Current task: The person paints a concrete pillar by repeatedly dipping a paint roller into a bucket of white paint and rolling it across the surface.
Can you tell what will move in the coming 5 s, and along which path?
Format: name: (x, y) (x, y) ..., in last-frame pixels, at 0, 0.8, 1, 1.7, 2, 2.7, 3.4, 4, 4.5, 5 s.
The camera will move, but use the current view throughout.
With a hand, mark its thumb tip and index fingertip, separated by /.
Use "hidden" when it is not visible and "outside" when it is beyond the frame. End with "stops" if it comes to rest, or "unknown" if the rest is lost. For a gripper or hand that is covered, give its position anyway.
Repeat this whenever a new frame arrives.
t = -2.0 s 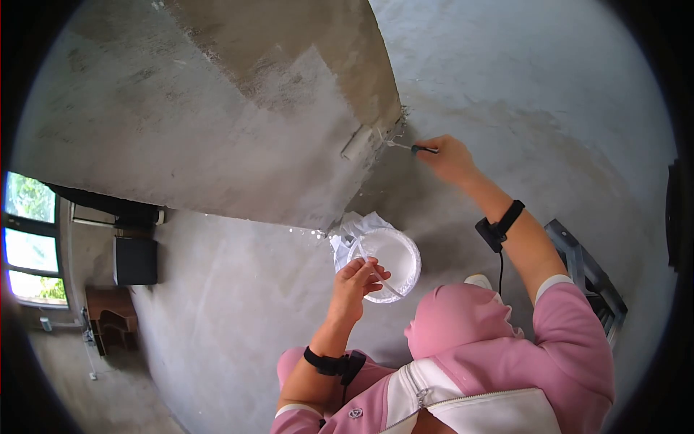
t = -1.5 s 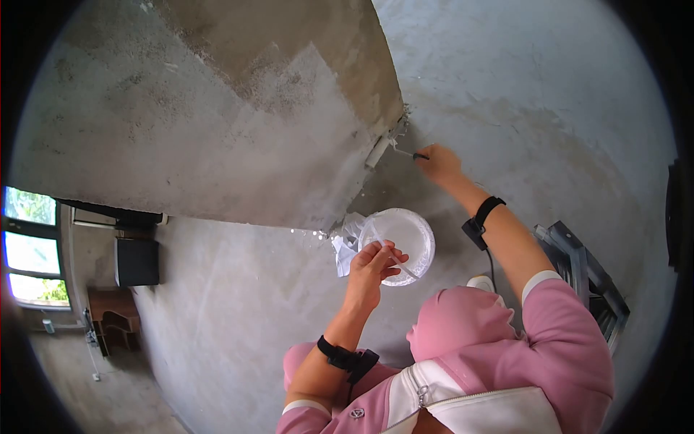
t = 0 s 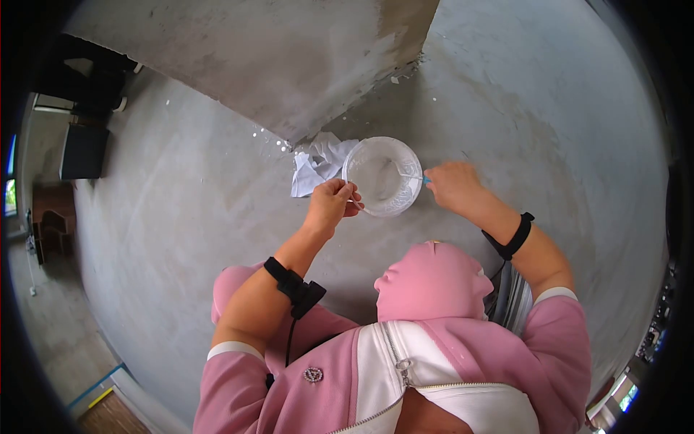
paint roller with blue-black handle: (406, 177) (411, 177) (411, 184) (429, 82) (421, 44) (435, 22) (435, 14) (439, 14) (424, 52) (428, 41)
white plastic paint bucket: (382, 176) (380, 176) (380, 176) (366, 148) (370, 152) (369, 157) stops
left hand: (352, 185)/(357, 189) (349, 179)/(354, 184) (349, 178)/(356, 183) (352, 149)/(359, 155) (348, 153)/(355, 159) (346, 160)/(353, 165) stops
right hand: (432, 186)/(433, 179) (452, 191)/(446, 194) (457, 197)/(450, 200) (477, 137)/(466, 127) (444, 98)/(447, 79) (453, 82)/(459, 61) (464, 79)/(471, 55) (467, 76)/(474, 55) (450, 103)/(455, 84) (445, 94)/(449, 77)

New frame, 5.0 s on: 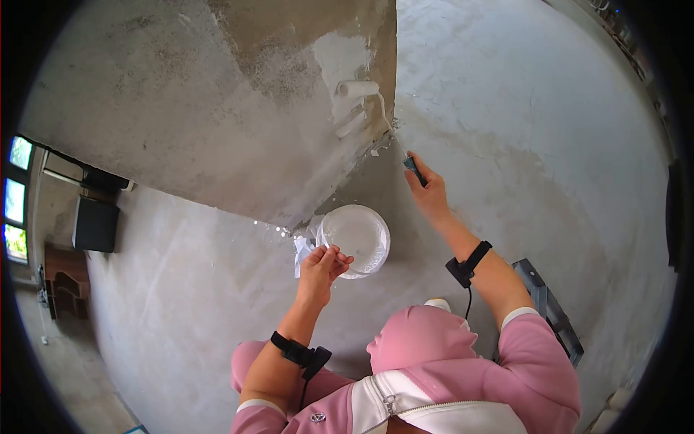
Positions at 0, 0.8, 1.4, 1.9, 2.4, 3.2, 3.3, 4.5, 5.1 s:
paint roller with blue-black handle: (386, 120) (378, 125) (404, 95) (417, 66) (413, 60) (401, 83) (401, 61) (388, 123) (380, 143)
right hand: (409, 168)/(412, 150) (394, 174)/(395, 159) (427, 143)/(429, 125) (446, 117)/(448, 98) (447, 116)/(450, 94) (439, 137)/(441, 113) (440, 125)/(443, 99) (428, 170)/(427, 150) (417, 185)/(415, 164)

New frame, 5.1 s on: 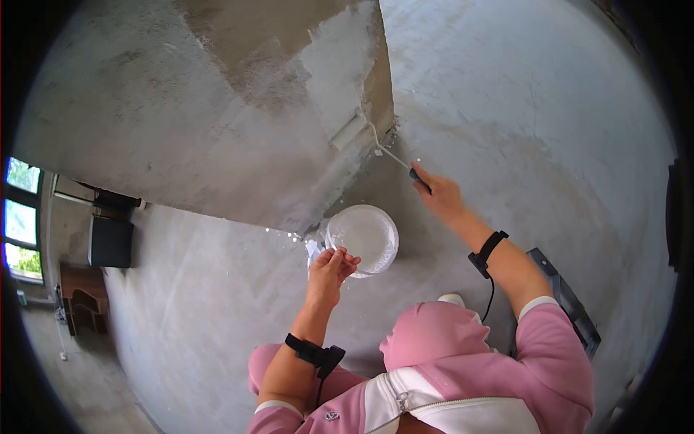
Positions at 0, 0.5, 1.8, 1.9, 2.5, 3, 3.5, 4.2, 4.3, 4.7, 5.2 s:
paint roller with blue-black handle: (378, 144) (364, 83) (373, 125) (376, 117) (384, 143) (386, 147) (383, 114) (382, 99) (382, 98) (394, 120) (395, 105)
right hand: (419, 183)/(415, 162) (413, 143)/(411, 112) (419, 171)/(419, 151) (421, 165)/(421, 144) (421, 172)/(420, 157) (410, 162)/(410, 155) (426, 139)/(423, 126) (433, 128)/(431, 114) (432, 126)/(430, 112) (424, 136)/(422, 126) (429, 121)/(427, 112)

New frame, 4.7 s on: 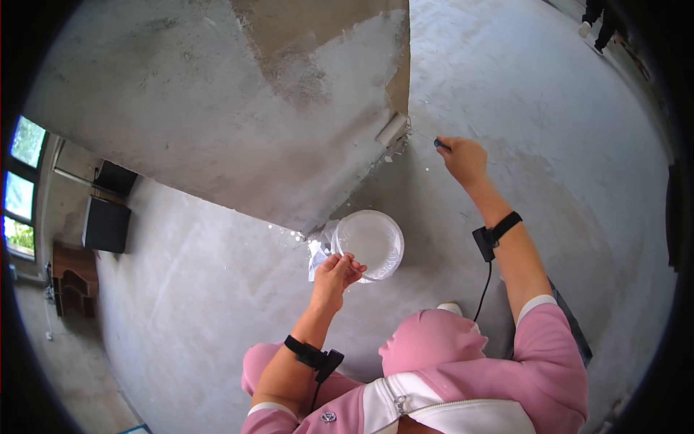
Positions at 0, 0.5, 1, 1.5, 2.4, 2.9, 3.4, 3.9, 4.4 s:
paint roller with blue-black handle: (413, 129) (417, 115) (419, 112) (425, 73) (391, 181) (403, 148) (402, 147) (400, 212) (382, 243)
right hand: (441, 149)/(440, 138) (450, 135)/(449, 125) (455, 136)/(456, 126) (463, 129)/(463, 112) (412, 209)/(406, 205) (409, 163)/(410, 171) (411, 166)/(414, 177) (452, 236)/(446, 216) (407, 248)/(410, 245)

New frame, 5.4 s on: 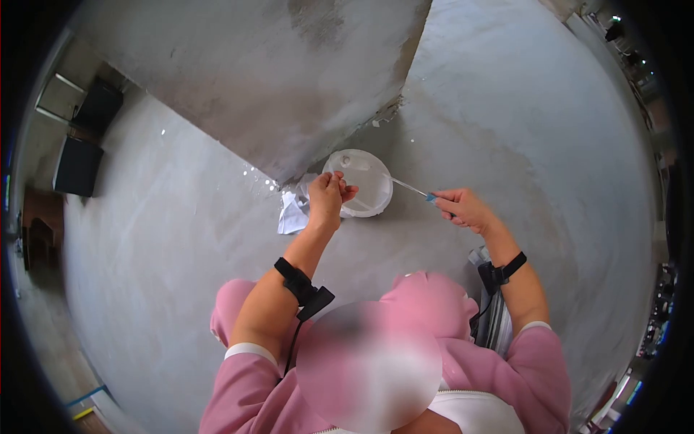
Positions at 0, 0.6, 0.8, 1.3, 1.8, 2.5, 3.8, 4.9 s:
paint roller with blue-black handle: (399, 182) (416, 98) (426, 86) (423, 107) (424, 101) (419, 113) (412, 108) (435, 64)
white plastic paint bucket: (359, 182) (353, 164) (358, 167) (366, 145) (375, 146) (379, 154) stops
left hand: (334, 177)/(342, 176) (332, 188)/(339, 186) (338, 201)/(345, 200) (354, 189)/(362, 190) (356, 179)/(363, 181) (360, 179)/(365, 179) (365, 181)/(371, 184) (366, 182)/(371, 183)
right hand: (437, 202)/(430, 200) (461, 181)/(465, 158) (462, 161)/(469, 137) (451, 153)/(453, 135) (449, 142)/(451, 127) (442, 144)/(442, 133) (432, 141)/(433, 131) (464, 105)/(464, 96)

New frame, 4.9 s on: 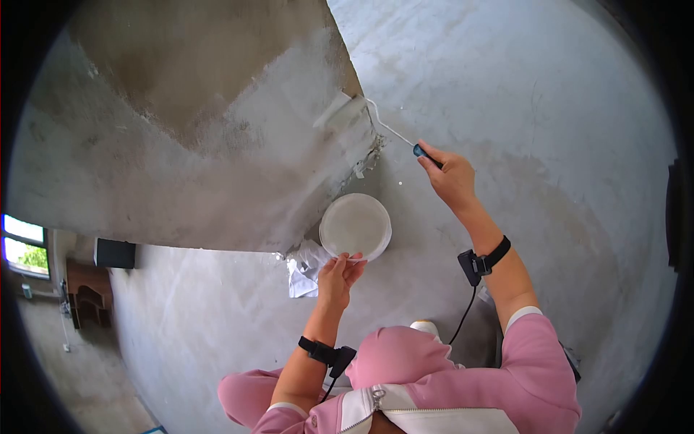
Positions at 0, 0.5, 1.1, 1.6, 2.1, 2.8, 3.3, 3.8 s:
paint roller with blue-black handle: (380, 122) (387, 134) (395, 133) (394, 157) (386, 94) (376, 109) (373, 153) (365, 130)
right hand: (421, 159)/(422, 145) (421, 172)/(421, 156) (429, 167)/(429, 156) (424, 180)/(423, 168) (423, 146)/(424, 130) (409, 158)/(411, 139) (405, 192)/(405, 174) (396, 175)/(398, 157)

